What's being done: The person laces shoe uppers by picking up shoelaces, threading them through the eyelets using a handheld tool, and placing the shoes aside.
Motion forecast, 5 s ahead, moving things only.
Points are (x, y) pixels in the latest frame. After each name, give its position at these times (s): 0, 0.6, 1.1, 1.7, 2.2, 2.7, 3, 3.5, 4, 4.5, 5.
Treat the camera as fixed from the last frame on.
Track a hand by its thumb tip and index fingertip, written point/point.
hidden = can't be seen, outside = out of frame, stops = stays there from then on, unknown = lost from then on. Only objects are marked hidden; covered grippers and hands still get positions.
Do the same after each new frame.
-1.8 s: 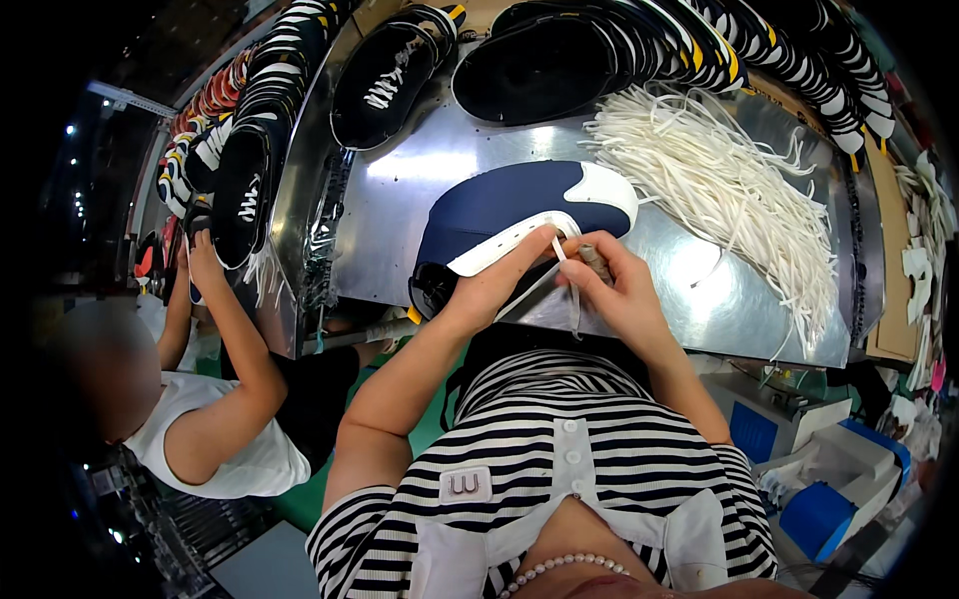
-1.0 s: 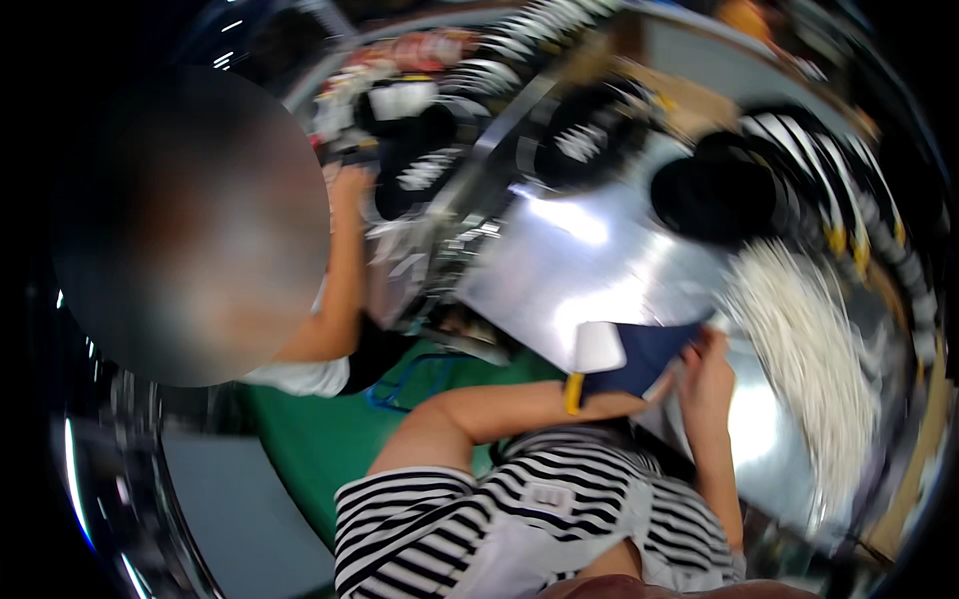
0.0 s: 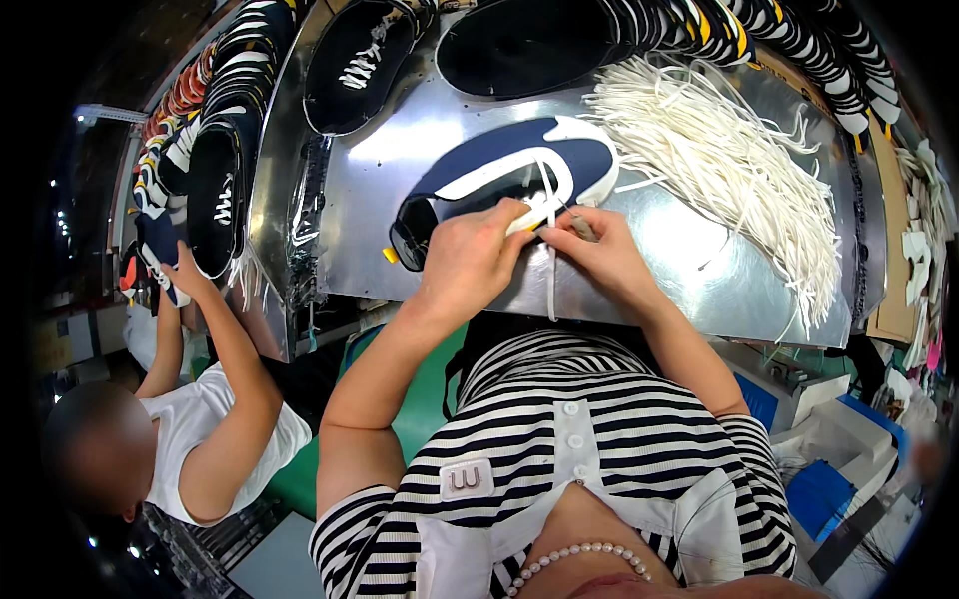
navy and white shoe upper: (506, 183) (524, 201) (513, 197) (513, 198) (523, 195) (526, 202) (512, 197) (521, 195) (573, 208) (587, 201) (585, 199)
white shoelace: (550, 225) (593, 243) (567, 191) (573, 182) (571, 178) (582, 277) (567, 276) (572, 262) (431, 192) (445, 174) (633, 253)
lacing hook tool: (583, 229) (655, 265) (600, 161) (608, 218) (587, 216) (684, 180) (642, 194) (641, 192) (697, 224) (700, 221) (658, 229)
left hand: (526, 231)/(517, 209) (535, 232)/(528, 212) (540, 230)/(530, 206) (555, 198)/(541, 200) (557, 223)/(552, 205) (540, 259)/(556, 239) (548, 221)/(546, 237) (543, 215)/(545, 212) (261, 195)/(258, 199) (285, 151)/(284, 150) (625, 207)/(625, 194)
right hand: (545, 232)/(549, 241) (622, 278)/(617, 265) (567, 169)/(564, 160) (599, 207)/(599, 198) (580, 222)/(584, 221) (650, 199)/(652, 180) (602, 201)/(625, 171) (606, 200)/(626, 178) (666, 215)/(678, 218) (675, 212)/(684, 221) (637, 224)/(636, 218)

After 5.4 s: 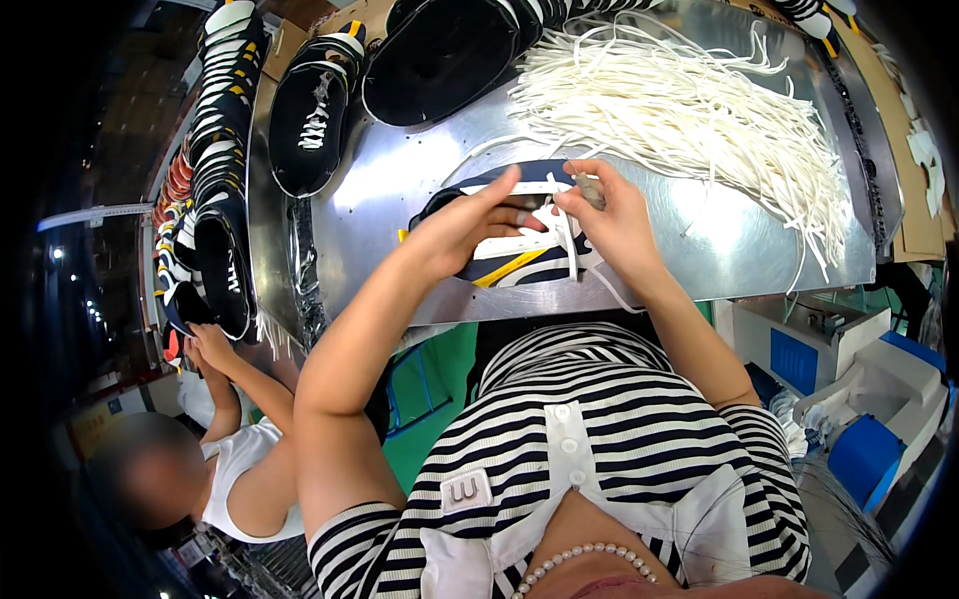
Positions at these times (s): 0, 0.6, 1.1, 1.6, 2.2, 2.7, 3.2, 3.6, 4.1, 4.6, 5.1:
navy and white shoe upper: (509, 225) (512, 215) (510, 205) (504, 216) (507, 217) (520, 213) (505, 209) (499, 226) (497, 222) (505, 243) (519, 225)
white shoelace: (563, 228) (564, 251) (568, 248) (559, 240) (560, 229) (549, 230) (548, 219) (563, 258) (547, 235) (545, 256) (537, 264)
lacing hook tool: (589, 190) (599, 220) (577, 196) (558, 175) (573, 171) (574, 257) (568, 227) (563, 201) (556, 166) (565, 218) (589, 216)
left hand: (523, 181)/(533, 208) (538, 213)/(532, 208) (536, 217)/(539, 229) (538, 211)/(528, 198) (519, 265)/(512, 259) (531, 247)/(508, 235) (551, 251)/(539, 239) (548, 265)/(530, 259) (516, 238)/(486, 203) (516, 237)/(486, 206) (515, 239)/(504, 206)
right hand: (560, 200)/(565, 174) (575, 218)/(580, 202) (559, 208)/(566, 202) (555, 175)/(557, 159) (570, 160)/(570, 144) (570, 258)/(573, 241) (566, 233)/(567, 233) (549, 231)/(542, 220) (529, 175)/(524, 161) (543, 225)/(547, 212) (537, 234)/(540, 218)

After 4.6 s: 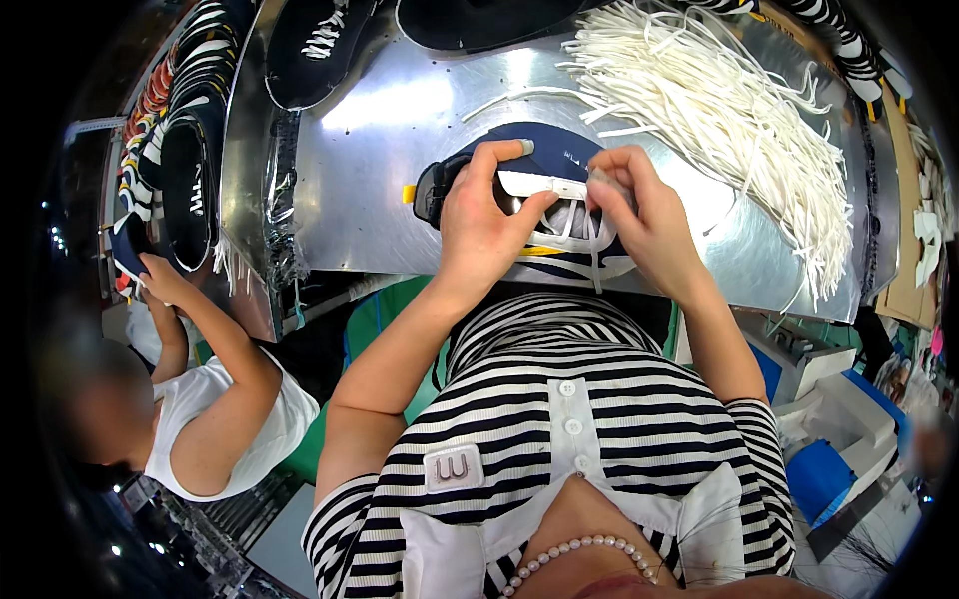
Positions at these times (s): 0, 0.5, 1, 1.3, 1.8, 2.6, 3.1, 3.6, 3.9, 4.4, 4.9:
navy and white shoe upper: (532, 198) (554, 181) (557, 173) (563, 173) (576, 138) (554, 184) (535, 155) (546, 160) (542, 167) (540, 179) (546, 171)
white shoelace: (577, 222) (561, 227) (597, 189) (582, 183) (603, 161) (604, 187) (586, 156) (586, 158) (596, 196) (564, 222) (618, 171)
lacing hook tool: (611, 187) (632, 191) (650, 194) (617, 238) (654, 234) (661, 204) (636, 169) (624, 216) hidden hidden hidden
left hand: (546, 193)/(520, 152) (547, 196)/(542, 156) (545, 165)/(527, 118) (557, 230)/(543, 177) (580, 192)/(576, 174) (576, 204)/(567, 180) (577, 186)/(555, 170) (578, 198)/(556, 181) (575, 219)/(565, 208) (550, 222)/(550, 213) (555, 224)/(555, 213)
right hand: (588, 188)/(591, 176) (567, 195)/(576, 180) (625, 189)/(640, 178) (600, 230)/(617, 225) (625, 239)/(620, 223) (623, 191)/(626, 174) (605, 164)/(615, 145) (613, 210)/(618, 208) (585, 206)/(592, 200) (576, 200)/(567, 175) (770, 46)/(764, 30)

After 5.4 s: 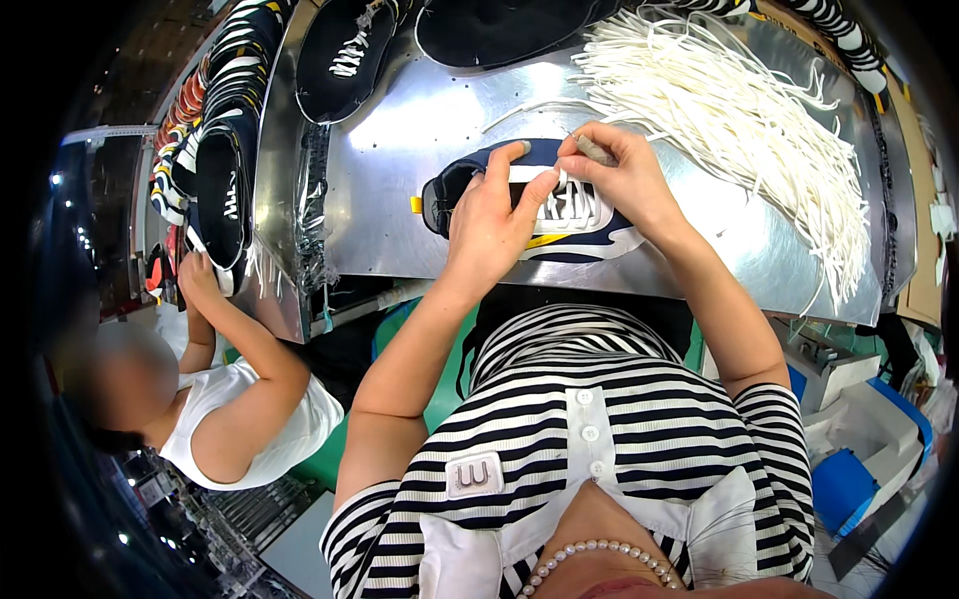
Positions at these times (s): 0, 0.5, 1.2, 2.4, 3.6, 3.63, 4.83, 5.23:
navy and white shoe upper: (536, 201) (530, 198) (532, 198) (558, 188) (547, 190) (546, 190) (550, 197) (620, 228)
white shoelace: (566, 198) (570, 206) (560, 209) (568, 206) (570, 193) (569, 193) (574, 203) (590, 278)
lacing hook tool: (593, 150) (611, 186) (618, 175) (593, 271) (607, 226) (607, 229) (677, 175) hidden
left hand: (557, 184)/(517, 154) (551, 193)/(524, 163) (537, 196)/(520, 167) (550, 170)/(535, 145) (559, 225)/(542, 202) (559, 224)/(541, 201) (547, 244)/(535, 225) (544, 266)/(554, 236)
right hand: (565, 164)/(565, 157) (594, 185)/(597, 176) (601, 178)/(604, 160) (564, 265)/(560, 255) (580, 221)/(587, 216) (582, 226)/(591, 218) (664, 168)/(664, 152) (655, 233)/(628, 223)

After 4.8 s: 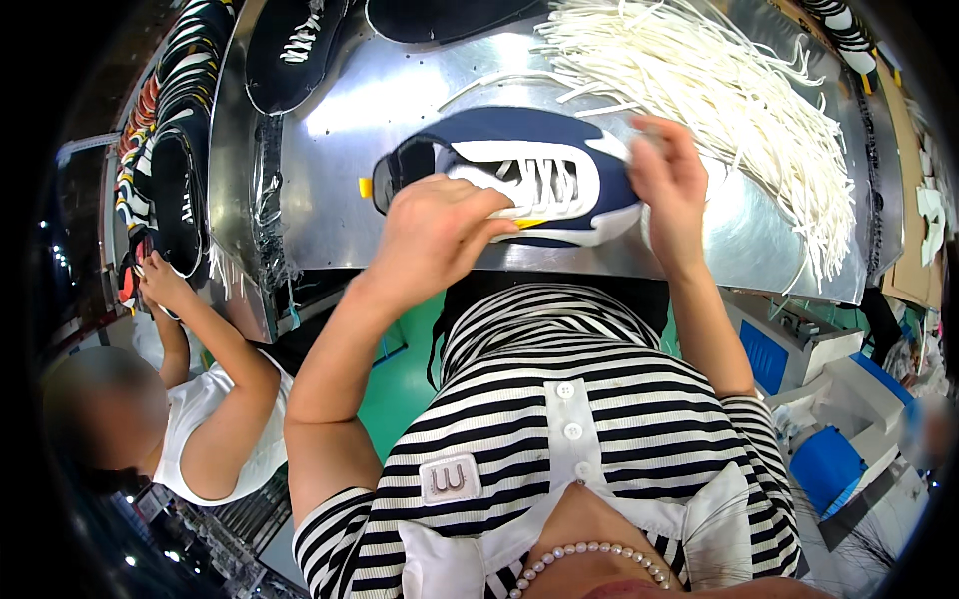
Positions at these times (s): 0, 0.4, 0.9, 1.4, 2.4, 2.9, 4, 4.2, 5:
navy and white shoe upper: (512, 177) (591, 206) (627, 201) (592, 207) (306, 4) (292, 29) stops
white shoelace: (539, 183) (559, 266) (599, 259) (595, 250) (299, 19) stops
lacing hook tool: (653, 150) hidden hidden hidden (501, 86) (596, 147) (555, 140) (547, 158) (570, 185)
navy and white shoe upper: (447, 15) (447, 15) (447, 15) (447, 15) (447, 15) (329, 34) (442, 177) (456, 152) (472, 167)
white shoelace: (502, 76) (502, 76) (502, 76) (502, 76) (527, 85) (563, 171) (558, 133) (530, 198) (524, 204)
left hand: (511, 228)/(498, 208) (508, 254)/(517, 221) (550, 217)/(541, 186) (515, 217)/(540, 194) outside (287, 45)/(240, 57) (476, 127)/(488, 164) (477, 132)/(501, 147) (501, 168)/(514, 168)
right hand: (639, 142)/(638, 124) (629, 211)/(599, 200) (643, 224)/(609, 210) (654, 231)/(618, 214) (489, 112)/(478, 87) (537, 173)/(537, 147) (522, 144)/(518, 147) (516, 154)/(510, 157) (544, 180)/(544, 169)

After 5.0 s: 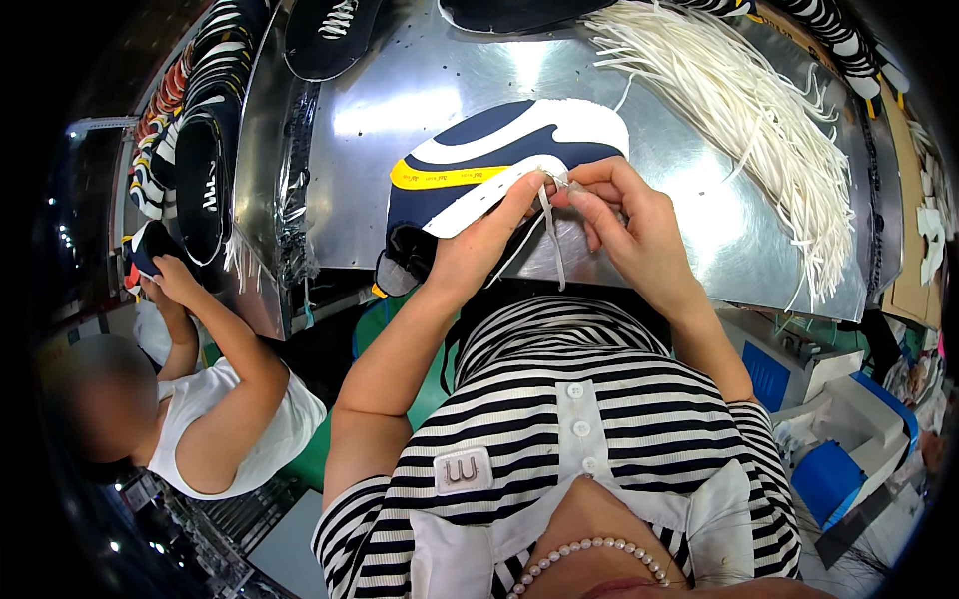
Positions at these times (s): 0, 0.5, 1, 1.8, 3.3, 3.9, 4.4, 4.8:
lacing hook tool: (599, 201) (619, 155) (635, 116) hidden (595, 190) (593, 192) hidden hidden
navy and white shoe upper: (502, 180) (485, 199) (495, 161) (466, 62) (493, 168) (493, 169) (492, 181) (507, 165)
white shoelace: (551, 217) (552, 221) (549, 192) (563, 164) (571, 154) (570, 158) (556, 155) (577, 232)
left hand: (535, 181)/(546, 182) (543, 199)/(540, 161) (518, 167)/(518, 169) (486, 117)/(470, 89) (546, 165)/(533, 164) (552, 164)/(527, 166) (543, 192)/(545, 171) (523, 222)/(538, 203)
right hand: (576, 194)/(575, 185) (560, 175)/(569, 172) (595, 123)/(604, 106) (651, 333)/(653, 325) (581, 186)/(586, 184) (578, 185)/(581, 188) (564, 184)/(573, 176) (683, 193)/(679, 180)

